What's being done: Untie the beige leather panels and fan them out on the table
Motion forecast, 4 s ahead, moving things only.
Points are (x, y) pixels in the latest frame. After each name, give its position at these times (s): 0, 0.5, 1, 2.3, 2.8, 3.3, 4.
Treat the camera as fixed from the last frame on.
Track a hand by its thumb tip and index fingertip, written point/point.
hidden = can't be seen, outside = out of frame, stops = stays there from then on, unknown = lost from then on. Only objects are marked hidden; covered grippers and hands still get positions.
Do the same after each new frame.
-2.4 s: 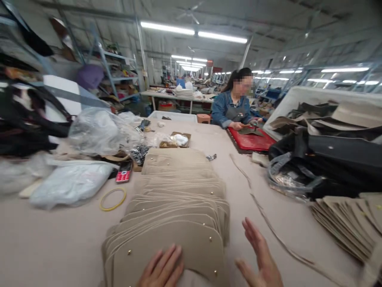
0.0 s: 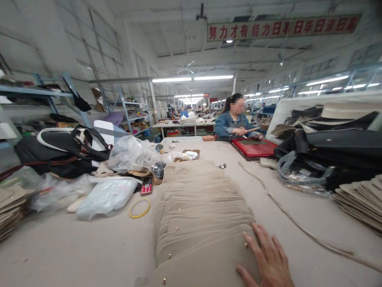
stack of beige leather panels: (200, 219) (198, 223) (202, 236) (199, 214) (197, 203) (196, 197) (200, 193)
right hand: (243, 260)/(244, 235) (248, 265)/(245, 238) (251, 268)/(245, 242) (242, 183)/(244, 187) (231, 179)/(231, 179) (231, 167)/(222, 172) (226, 169)/(217, 171)

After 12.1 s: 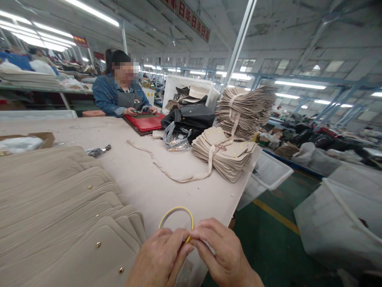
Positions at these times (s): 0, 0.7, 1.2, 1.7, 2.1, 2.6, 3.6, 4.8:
yellow tape roll: (177, 227) (138, 258) outside outside outside outside outside outside

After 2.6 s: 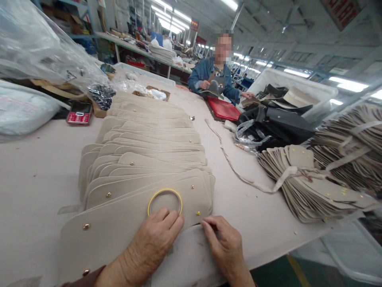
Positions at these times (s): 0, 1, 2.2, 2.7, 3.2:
yellow tape roll: (165, 206) (164, 209) (176, 226) (173, 223) (170, 221)
left hand: (176, 223)/(180, 224) (173, 229)/(177, 230) (186, 253)/(194, 244) unknown
right hand: (206, 222)/(203, 224) (204, 231)/(200, 234) (198, 251)/(191, 258) unknown

